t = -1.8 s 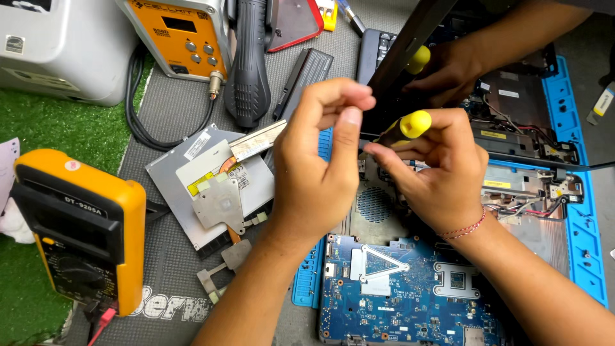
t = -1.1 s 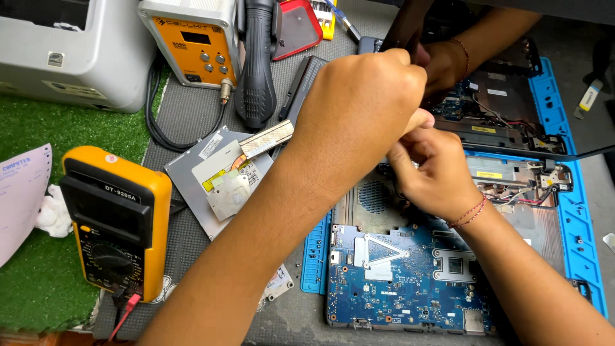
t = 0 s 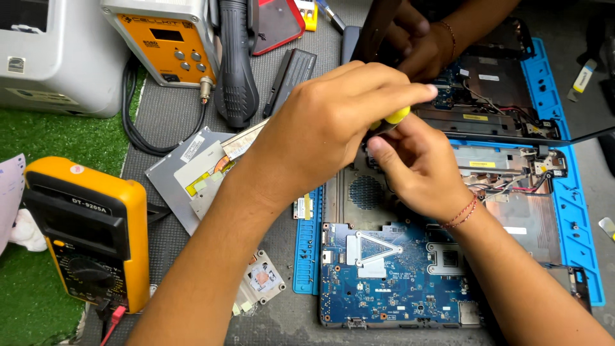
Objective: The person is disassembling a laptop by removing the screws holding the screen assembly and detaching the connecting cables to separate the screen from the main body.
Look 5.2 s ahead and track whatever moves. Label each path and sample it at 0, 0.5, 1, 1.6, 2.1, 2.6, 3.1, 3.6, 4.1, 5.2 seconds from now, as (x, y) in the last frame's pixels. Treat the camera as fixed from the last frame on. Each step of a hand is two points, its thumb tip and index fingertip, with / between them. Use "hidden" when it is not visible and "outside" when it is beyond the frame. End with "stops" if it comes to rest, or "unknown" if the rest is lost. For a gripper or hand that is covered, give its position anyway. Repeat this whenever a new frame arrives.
yellow and black screwdriver: (388, 120) (385, 116) (382, 122) (361, 125) (379, 124) (445, 107) (431, 125) (399, 118) (399, 115) hidden
left hand: (369, 124)/(428, 96) (403, 123)/(403, 107) (408, 122)/(398, 109) (423, 131)/(367, 110) (411, 147)/(387, 108) (349, 152)/(344, 142) (355, 143)/(350, 135) (330, 151)/(330, 134) (328, 145)/(325, 130) (411, 141)/(407, 109)
right hand: (372, 139)/(374, 135) (363, 136)/(383, 133) (366, 140)/(379, 146) (358, 147)/(357, 131) (371, 143)/(373, 134) (416, 125)/(434, 89) (399, 140)/(419, 115) (377, 139)/(392, 117) (374, 136)/(391, 114) (391, 137)/(403, 148)

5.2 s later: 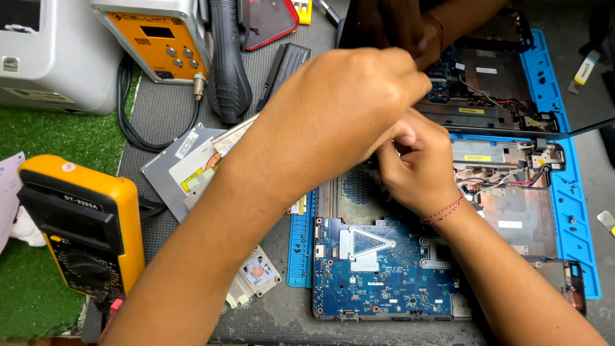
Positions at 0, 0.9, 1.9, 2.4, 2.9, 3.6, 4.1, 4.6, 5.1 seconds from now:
yellow and black screwdriver: hidden hidden hidden hidden hidden (294, 131) (297, 128) (300, 126) (315, 121)
left hand: (400, 138)/(395, 106) (382, 102)/(375, 98) (368, 108)/(380, 101) (373, 109)/(385, 119) (402, 121)/(421, 109) (283, 144)/(280, 117) (262, 108)/(276, 105) (263, 96)/(280, 100) (269, 106)/(283, 116)
right hand: (384, 133)/(395, 145) (363, 141)/(373, 137) (377, 134)/(376, 118) (371, 141)/(388, 140) (349, 151)/(378, 155) (363, 132)/(356, 124) (342, 147)/(345, 133) (349, 141)/(347, 134) (370, 130)/(374, 140)

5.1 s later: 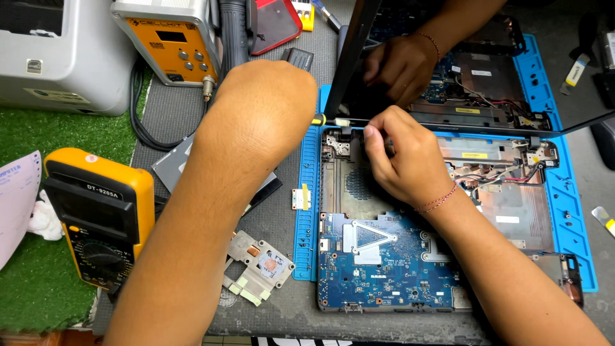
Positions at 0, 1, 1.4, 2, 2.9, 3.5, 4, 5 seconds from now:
left hand: (274, 106)/(287, 116) (273, 97)/(282, 101) (270, 97)/(280, 101) (275, 97)/(284, 100) (432, 128)/(405, 87) (404, 87)/(396, 71) (383, 90)/(395, 84) (439, 124)/(384, 96)
right hand: (371, 128)/(374, 138) (349, 142)/(354, 134) (346, 146)/(353, 133) (341, 152)/(353, 137) (391, 141)/(408, 160) (379, 134)/(388, 145) (369, 131)/(383, 136) (372, 141)/(395, 159)

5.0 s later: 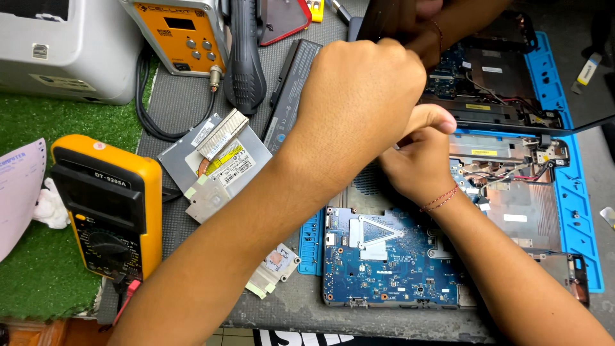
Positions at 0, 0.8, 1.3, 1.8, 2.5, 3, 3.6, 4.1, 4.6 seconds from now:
yellow and black screwdriver: hidden hidden hidden hidden (465, 103) (473, 104) (469, 107) (473, 107) (538, 89)
left hand: (449, 117)/(394, 87) (376, 86)/(385, 90) (385, 90)/(391, 92) (394, 95)/(392, 93) (352, 111)/(347, 106) (342, 113)/(338, 103) (369, 116)/(371, 104) (389, 102)/(385, 108) (358, 76)/(335, 85)
right hand: (379, 134)/(402, 152) (367, 136)/(376, 123) (363, 138)/(380, 136) (367, 136)/(381, 133) (430, 109)/(457, 84) (445, 112)/(473, 86) (437, 117)/(465, 91) (441, 116)/(469, 90) (501, 94)/(536, 65)

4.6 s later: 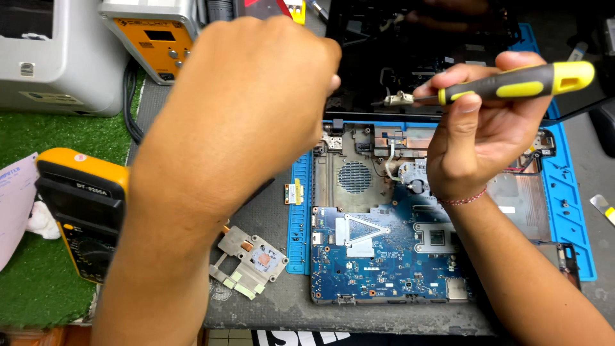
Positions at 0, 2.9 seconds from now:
yellow and black screwdriver: (502, 86) outside
left hand: (328, 82)/(307, 91) (546, 161)/(557, 145)
right hand: (467, 93)/(499, 63) (551, 133)/(599, 129)

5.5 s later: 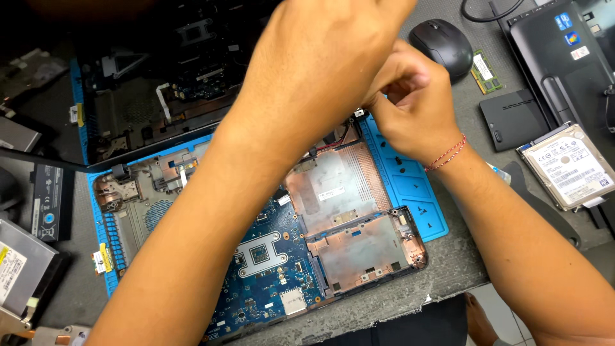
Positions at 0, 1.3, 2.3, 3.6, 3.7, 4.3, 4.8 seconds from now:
right hand: (353, 83)/(369, 90) (353, 88)/(363, 76) (354, 86)/(345, 51) (379, 101)/(389, 97) (383, 106)/(402, 103) (369, 93)/(401, 95) (378, 85)/(383, 74)

